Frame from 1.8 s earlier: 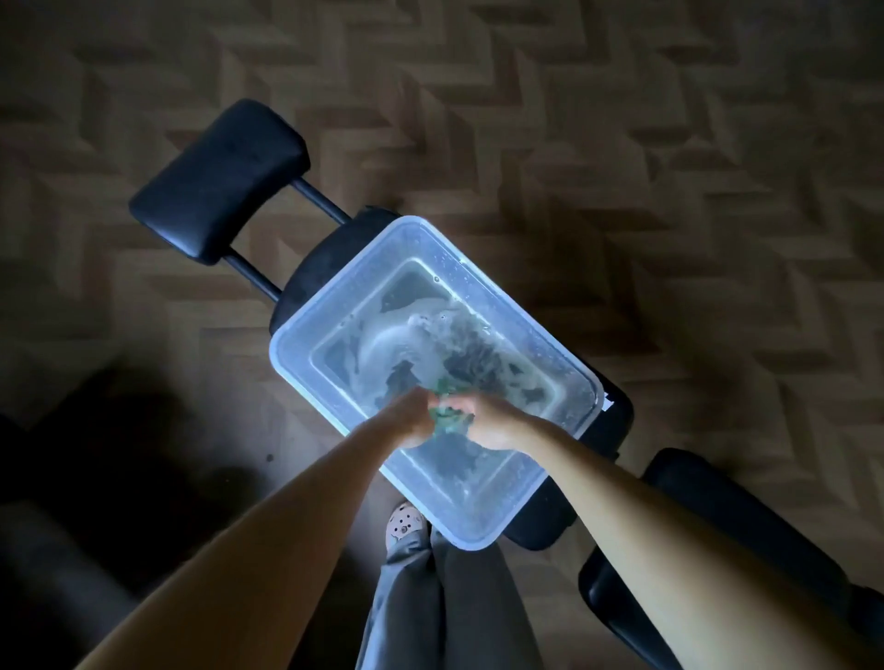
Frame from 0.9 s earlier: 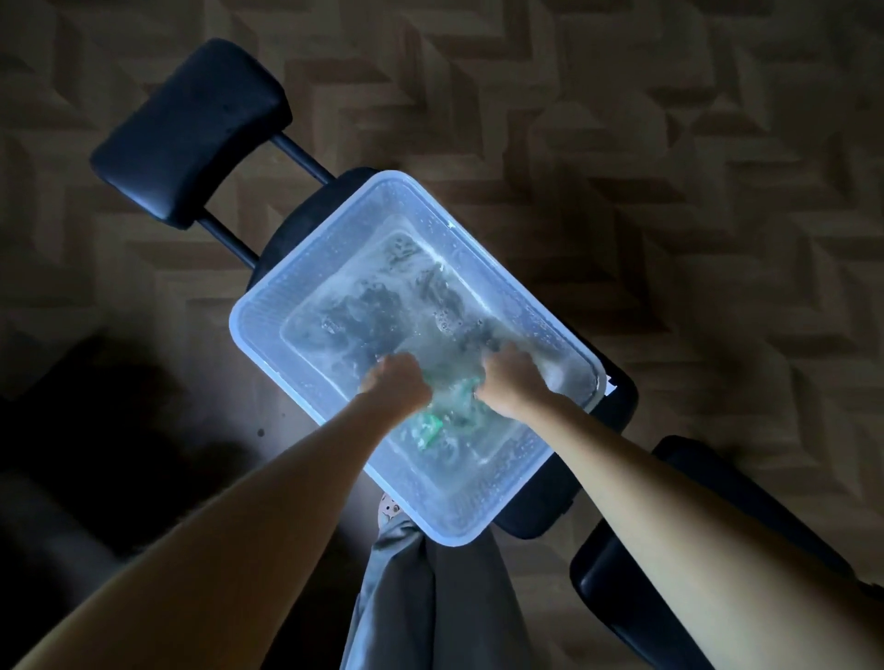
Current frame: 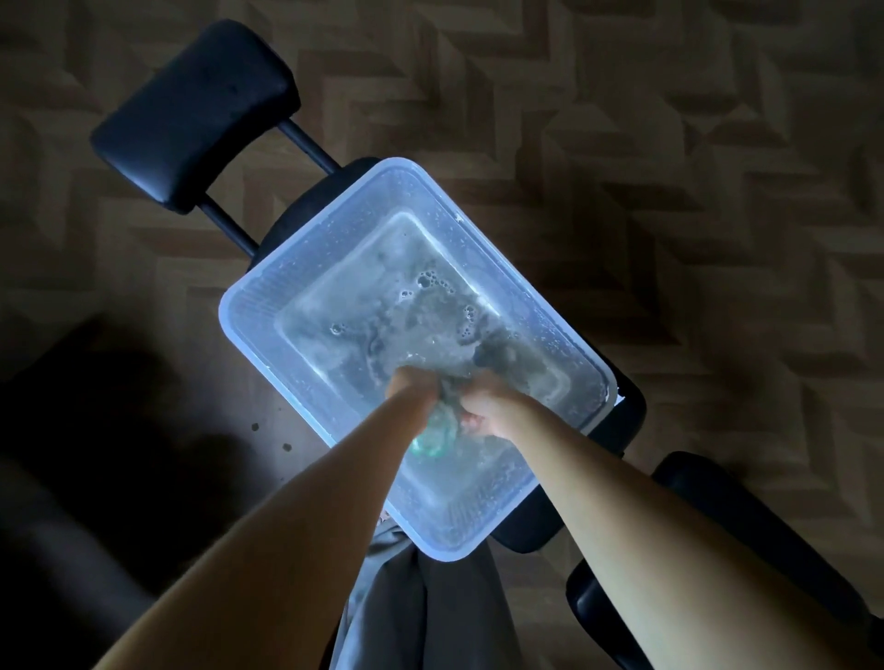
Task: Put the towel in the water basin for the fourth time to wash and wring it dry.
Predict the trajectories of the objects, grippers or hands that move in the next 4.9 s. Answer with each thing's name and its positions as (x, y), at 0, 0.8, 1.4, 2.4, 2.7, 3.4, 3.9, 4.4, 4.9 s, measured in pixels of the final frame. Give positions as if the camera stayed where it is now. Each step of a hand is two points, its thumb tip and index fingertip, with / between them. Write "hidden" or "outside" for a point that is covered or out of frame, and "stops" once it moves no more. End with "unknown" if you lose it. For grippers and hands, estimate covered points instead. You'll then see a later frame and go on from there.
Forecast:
green and white striped towel: (438, 421) (438, 394) (461, 416) (451, 419) (444, 435) (445, 411) (443, 423) (438, 422) (431, 365)
left hand: (439, 392)/(433, 388) (432, 363)/(411, 363) (406, 399)/(410, 373) (407, 388)/(410, 379) (449, 410)/(425, 405) (409, 378)/(418, 354) (420, 418)/(412, 412) (420, 377)/(417, 358) (410, 375)/(435, 315)
right hand: (453, 391)/(444, 400) (462, 386)/(467, 398) (484, 383)/(482, 378) (476, 420)/(460, 390) (475, 391)/(482, 397) (471, 380)/(478, 394) (454, 423)/(443, 375) (457, 408)/(457, 384) (434, 345)/(422, 344)

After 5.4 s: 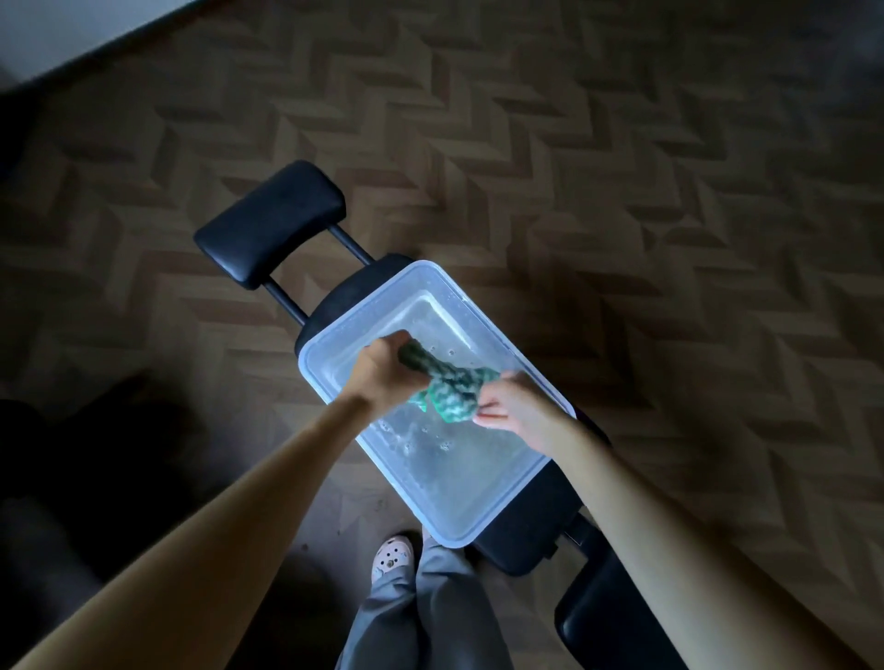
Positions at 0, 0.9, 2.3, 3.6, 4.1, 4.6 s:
green and white striped towel: (449, 387) (439, 364) hidden hidden hidden (441, 374)
left hand: (416, 375)/(423, 359) (432, 362)/(436, 346) (439, 373)/(441, 365) (429, 372)/(435, 360) (435, 371)/(442, 372) (415, 370)/(426, 340)
right hand: (479, 408)/(473, 385) (429, 394)/(442, 349) (428, 388)/(439, 385) unknown

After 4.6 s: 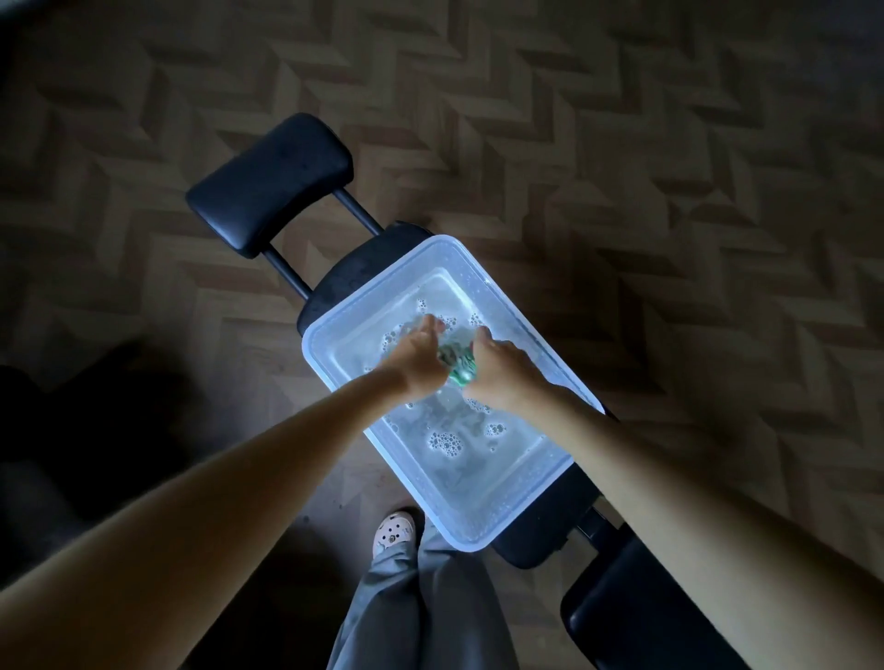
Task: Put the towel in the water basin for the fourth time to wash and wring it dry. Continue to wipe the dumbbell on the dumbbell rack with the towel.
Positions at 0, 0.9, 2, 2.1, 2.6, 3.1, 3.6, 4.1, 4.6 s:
green and white striped towel: (459, 363) hidden hidden hidden outside outside outside outside outside

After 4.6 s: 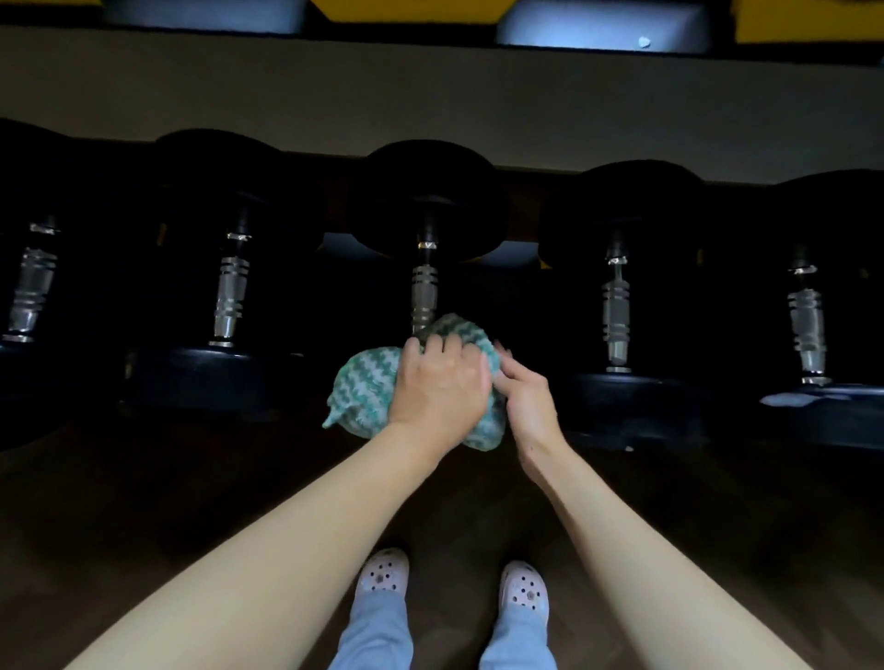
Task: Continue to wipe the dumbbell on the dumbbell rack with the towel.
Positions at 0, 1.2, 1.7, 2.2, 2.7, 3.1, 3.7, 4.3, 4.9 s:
green and white striped towel: (412, 387) (436, 418) (408, 399) (427, 388) (409, 398) (404, 398) (407, 310) (430, 316) (412, 333)
left hand: (468, 364)/(447, 383) (376, 346)/(357, 322) (445, 363)/(435, 376) (500, 354)/(493, 351) (340, 349)/(359, 352) (430, 359)/(424, 375) (400, 229)/(391, 225) (422, 247)/(428, 259) (398, 340)/(393, 349)
right hand: (491, 370)/(482, 344) (395, 349)/(395, 359) (475, 350)/(464, 372) (497, 363)/(486, 371) (371, 358)/(376, 362) (475, 355)/(465, 370) (466, 210)/(461, 234) (434, 270)/(426, 277) (417, 343)/(429, 345)

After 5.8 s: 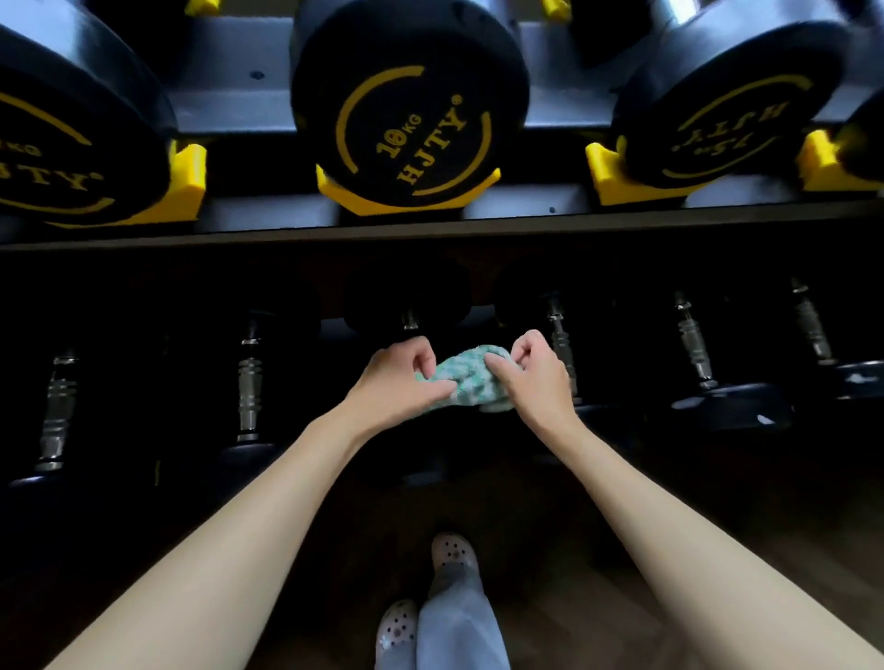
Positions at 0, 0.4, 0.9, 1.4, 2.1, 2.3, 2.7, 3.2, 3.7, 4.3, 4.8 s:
green and white striped towel: (470, 377) (539, 440) (542, 450) (543, 447) (602, 430) (611, 430) (607, 429) (625, 442) (596, 426) (590, 423) (619, 433)
left hand: (454, 381)/(427, 375) (543, 392)/(550, 392) (509, 419)/(507, 406) (509, 429)/(532, 441) (632, 428)/(604, 427) (651, 430)/(625, 406) (622, 467)/(624, 439) (638, 456)/(653, 427) (599, 421)/(552, 396) (650, 433)/(637, 403) (641, 475)/(647, 443)
right hand: (488, 354)/(512, 363) (550, 451)/(564, 451) (544, 498)/(562, 493) (578, 487)/(592, 487) (659, 475)/(661, 472) (668, 478)/(667, 474) (669, 488)/(664, 480) (671, 493)/(664, 486) (644, 421)/(632, 400) (645, 465)/(644, 463) (676, 484)/(672, 482)

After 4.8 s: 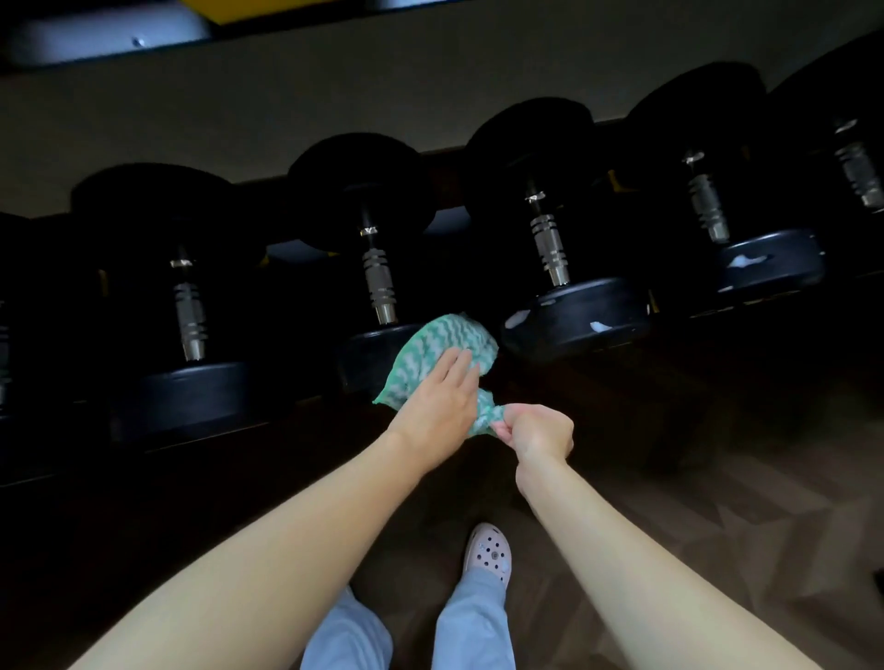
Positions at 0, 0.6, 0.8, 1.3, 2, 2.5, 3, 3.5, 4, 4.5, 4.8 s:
green and white striped towel: (439, 362) (370, 336) (356, 271) (380, 274) (379, 315) (383, 271) (533, 253) (883, 237) (829, 318) (673, 338) (643, 338)
left hand: (461, 409)/(477, 370) (370, 333)/(349, 310) (320, 246)/(294, 221) (361, 228)/(368, 240) (366, 317)/(367, 328) (384, 246)/(324, 254) (535, 217)/(493, 190) outside (820, 372)/(800, 372) (681, 384)/(659, 363) (636, 385)/(633, 380)
right hand: (505, 414)/(508, 413) (486, 280)/(471, 281) (469, 232)/(461, 219) (387, 237)/(378, 240) (384, 306)/(375, 306) (400, 274)/(428, 278) (595, 251)/(623, 240) outside outside/(803, 266) (684, 295)/(660, 305) (651, 285)/(617, 296)

